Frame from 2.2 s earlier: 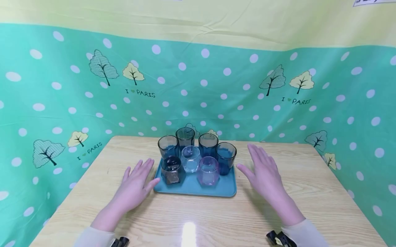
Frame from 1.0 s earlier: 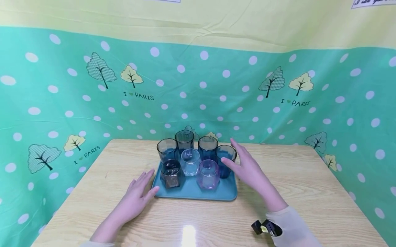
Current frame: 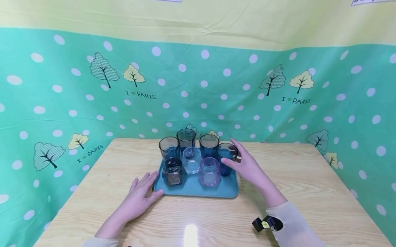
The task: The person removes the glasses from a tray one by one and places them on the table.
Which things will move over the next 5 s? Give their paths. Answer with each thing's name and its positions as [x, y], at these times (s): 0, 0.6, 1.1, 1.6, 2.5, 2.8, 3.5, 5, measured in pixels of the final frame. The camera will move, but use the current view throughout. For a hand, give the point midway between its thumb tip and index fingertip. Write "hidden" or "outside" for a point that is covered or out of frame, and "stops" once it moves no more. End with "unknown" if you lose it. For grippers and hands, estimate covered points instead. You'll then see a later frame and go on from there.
tall smoky blue glass: [227, 158] [227, 159] [228, 159] [229, 157] [246, 148] [250, 146] stops
right hand: [225, 148] [225, 151] [224, 152] [228, 150] [246, 140] [250, 139] stops

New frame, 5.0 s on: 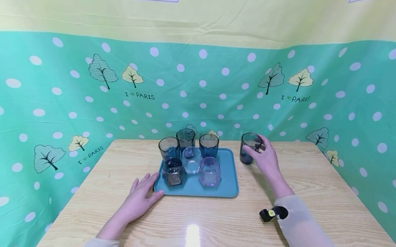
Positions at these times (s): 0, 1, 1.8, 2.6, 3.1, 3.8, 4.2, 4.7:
right hand: [251, 139] [252, 139] [252, 133] [224, 128] [210, 134] [207, 139] stops

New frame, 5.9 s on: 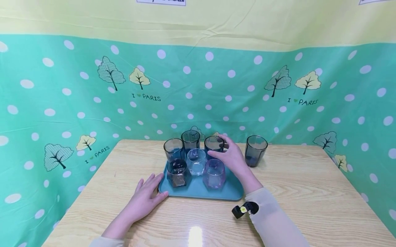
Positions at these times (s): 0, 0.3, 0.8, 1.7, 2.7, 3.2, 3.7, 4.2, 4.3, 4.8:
tall smoky blue glass: [214, 148] [214, 148] [217, 145] [233, 143] [263, 153] [272, 153] [282, 150] [282, 148] [282, 149] [279, 151]
right hand: [211, 143] [212, 143] [214, 139] [232, 134] [264, 143] [272, 144] [281, 140] [284, 138] [284, 139] [280, 141]

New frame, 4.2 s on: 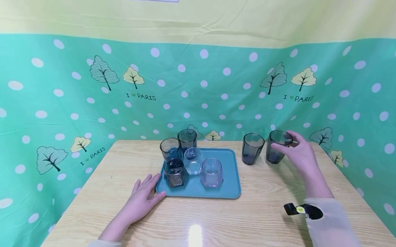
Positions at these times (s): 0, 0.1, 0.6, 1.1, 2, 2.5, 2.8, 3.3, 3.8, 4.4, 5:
tall smoky blue glass: [278, 147] [278, 147] [275, 150] [275, 150] [273, 151] stops
right hand: [280, 136] [280, 136] [277, 139] [277, 140] [275, 140] [275, 138] [274, 132] [257, 123] [237, 122] [211, 127] [192, 130]

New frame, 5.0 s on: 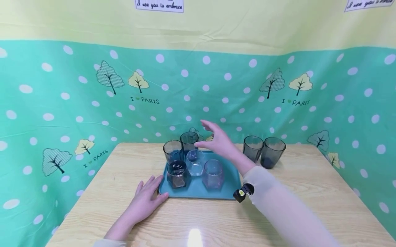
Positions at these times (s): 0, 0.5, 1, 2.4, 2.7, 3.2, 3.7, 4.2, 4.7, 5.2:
tall smoky blue glass: [189, 143] [189, 143] [189, 143] [190, 144] [190, 143] [194, 140] [203, 135] [222, 131] [239, 139] [260, 147]
right hand: [195, 132] [188, 134] [187, 136] [185, 139] [185, 139] [190, 135] [201, 127] [219, 122] [239, 129] [261, 137]

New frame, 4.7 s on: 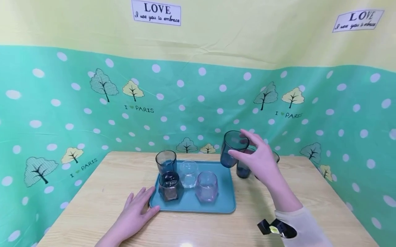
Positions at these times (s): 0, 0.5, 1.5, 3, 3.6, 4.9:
tall smoky blue glass: [234, 149] [255, 158] [286, 163] stops
right hand: [234, 139] [255, 147] [289, 153] [293, 155] [292, 156] [289, 155]

